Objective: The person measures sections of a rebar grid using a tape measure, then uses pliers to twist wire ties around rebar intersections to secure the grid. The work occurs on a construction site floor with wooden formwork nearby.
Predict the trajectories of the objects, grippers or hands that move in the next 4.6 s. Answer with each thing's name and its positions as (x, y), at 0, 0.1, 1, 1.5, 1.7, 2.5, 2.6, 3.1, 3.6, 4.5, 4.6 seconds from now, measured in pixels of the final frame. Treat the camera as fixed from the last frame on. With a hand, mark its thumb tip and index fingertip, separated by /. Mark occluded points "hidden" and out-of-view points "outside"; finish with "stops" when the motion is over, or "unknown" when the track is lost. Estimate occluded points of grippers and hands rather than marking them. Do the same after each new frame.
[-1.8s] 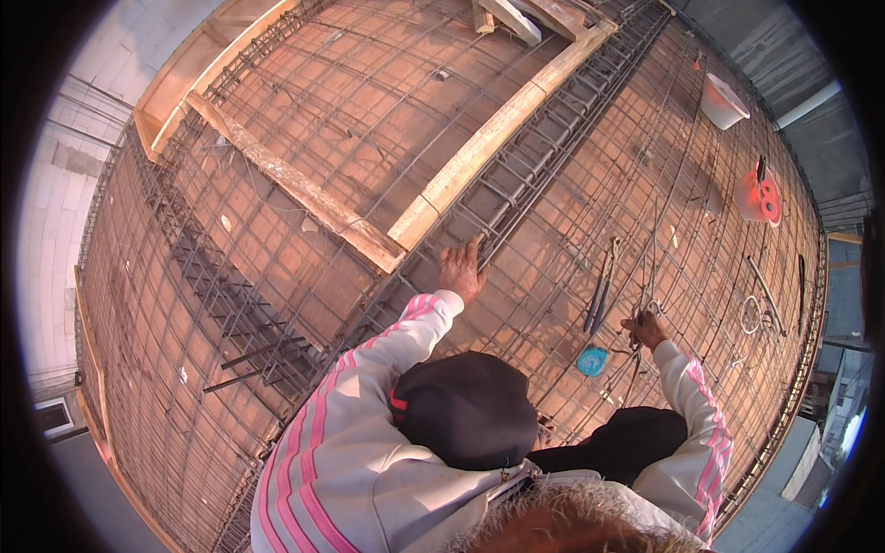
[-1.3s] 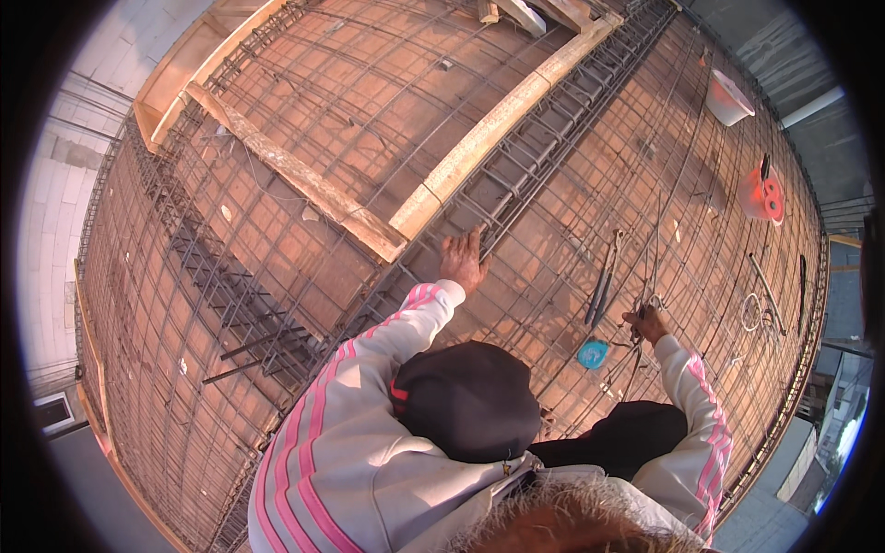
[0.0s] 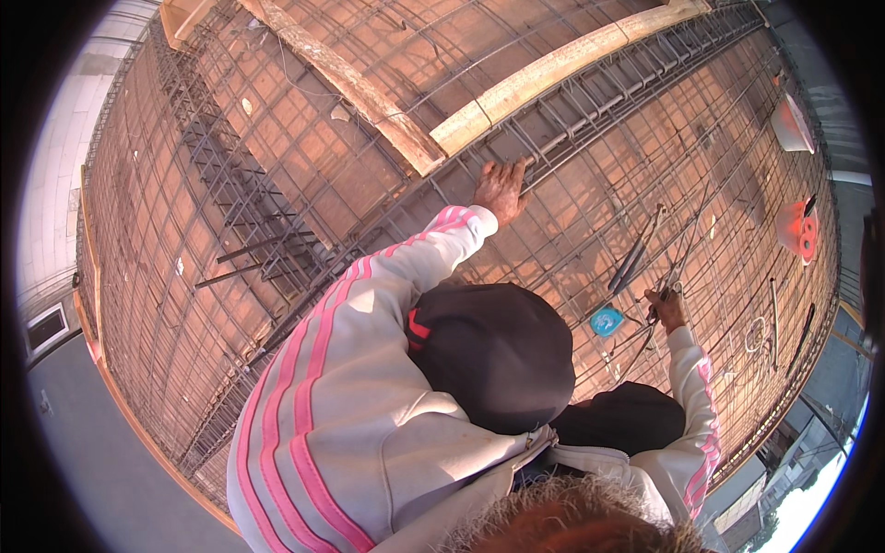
blue tape measure with yellow blade: (606, 322) (606, 322) (606, 322) (606, 322) (606, 322) (606, 322) (606, 322) (606, 322) (606, 322) (634, 339) (631, 330)
right hand: (646, 292)/(652, 298) (646, 292)/(652, 297) (646, 292)/(653, 300) (646, 291)/(651, 302) (642, 295)/(654, 292) (643, 291)/(652, 298) (643, 291)/(653, 298) (675, 297)/(675, 310) (605, 337)/(612, 334) (624, 339)/(642, 333) (623, 332)/(639, 322)

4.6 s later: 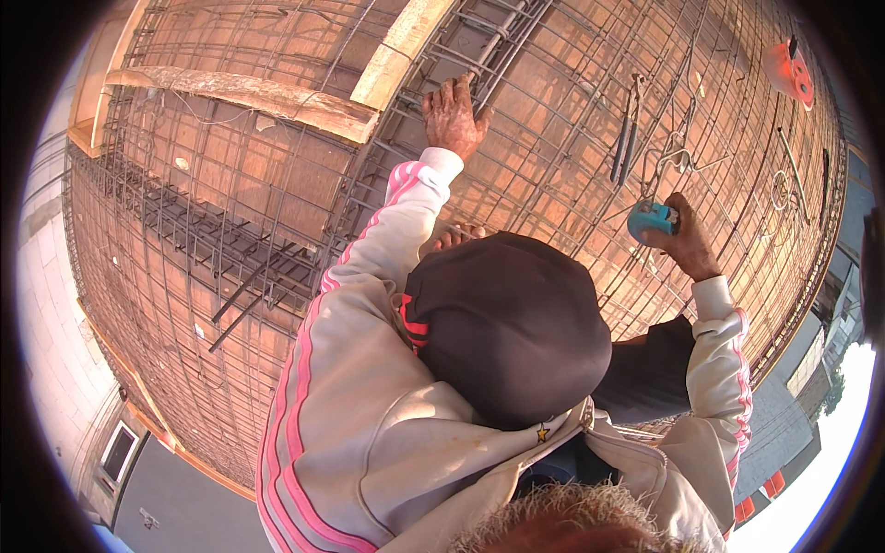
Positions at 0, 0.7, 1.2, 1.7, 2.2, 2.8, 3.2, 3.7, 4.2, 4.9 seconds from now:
blue tape measure with yellow blade: (650, 223) (529, 188) (575, 184) (608, 204) (575, 179) (588, 192) (517, 147) (499, 123) (507, 117) (509, 114)
left hand: (491, 106)/(466, 73) (524, 169)/(522, 170) (322, 81)/(320, 83) (268, 71)/(275, 65) (402, 55)/(406, 53) (268, 44)/(269, 40) (267, 90)/(259, 88) (314, 155)/(298, 154) (312, 151)/(300, 146) (315, 148)/(305, 149)
right hand: (642, 227)/(656, 210) (506, 211)/(520, 159) (557, 170)/(550, 151) (588, 185)/(578, 181) (549, 156)/(542, 162) (565, 172)/(557, 176) (488, 126)/(489, 138) (466, 105)/(473, 116) (468, 95)/(478, 106) (472, 95)/(478, 98)

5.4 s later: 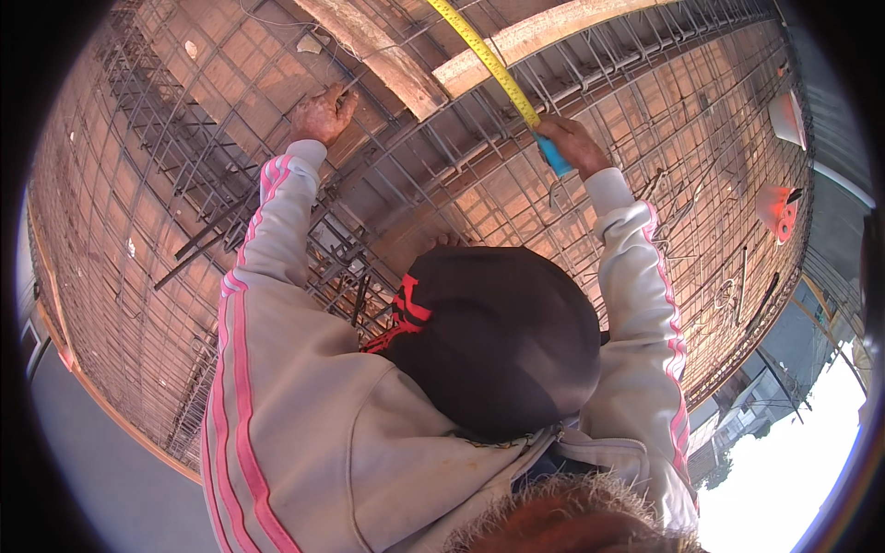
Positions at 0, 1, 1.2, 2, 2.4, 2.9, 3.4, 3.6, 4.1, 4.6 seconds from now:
blue tape measure with yellow blade: (555, 152) (551, 148) (548, 147) (551, 161) (582, 211) (610, 269) (603, 261) (600, 256) (602, 256) (607, 257)
left hand: (355, 97)/(341, 89) (348, 88)/(329, 70) (384, 74)/(370, 57) (479, 53)/(481, 39) (476, 53)/(480, 39) (475, 50)/(476, 35) (472, 52)/(471, 30) (430, 78)/(424, 55) (356, 154)/(343, 150) (361, 154)/(350, 152)
right hand: (537, 124)/(534, 128) (535, 117)/(531, 128) (532, 116)/(529, 129) (538, 130)/(534, 132) (570, 183)/(561, 185) (598, 241)/(592, 234) (591, 234)/(589, 242) (591, 233)/(588, 243) (594, 234)/(588, 242) (597, 233)/(595, 242)

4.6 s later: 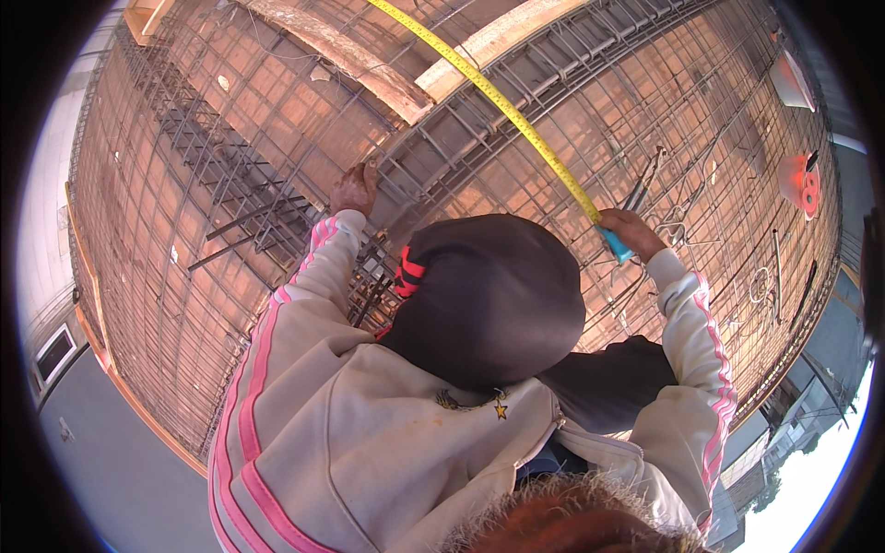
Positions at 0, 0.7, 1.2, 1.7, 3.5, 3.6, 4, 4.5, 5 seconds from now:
blue tape measure with yellow blade: (615, 242) (613, 244) (607, 247) (596, 248) (596, 248) (595, 249) (598, 243) stops
right hand: (600, 218)/(601, 229) (598, 220)/(599, 232) (592, 225)/(588, 234) (581, 229)/(575, 230) (580, 228)/(576, 234) (579, 229)/(575, 232) (583, 225)/(580, 230) stops

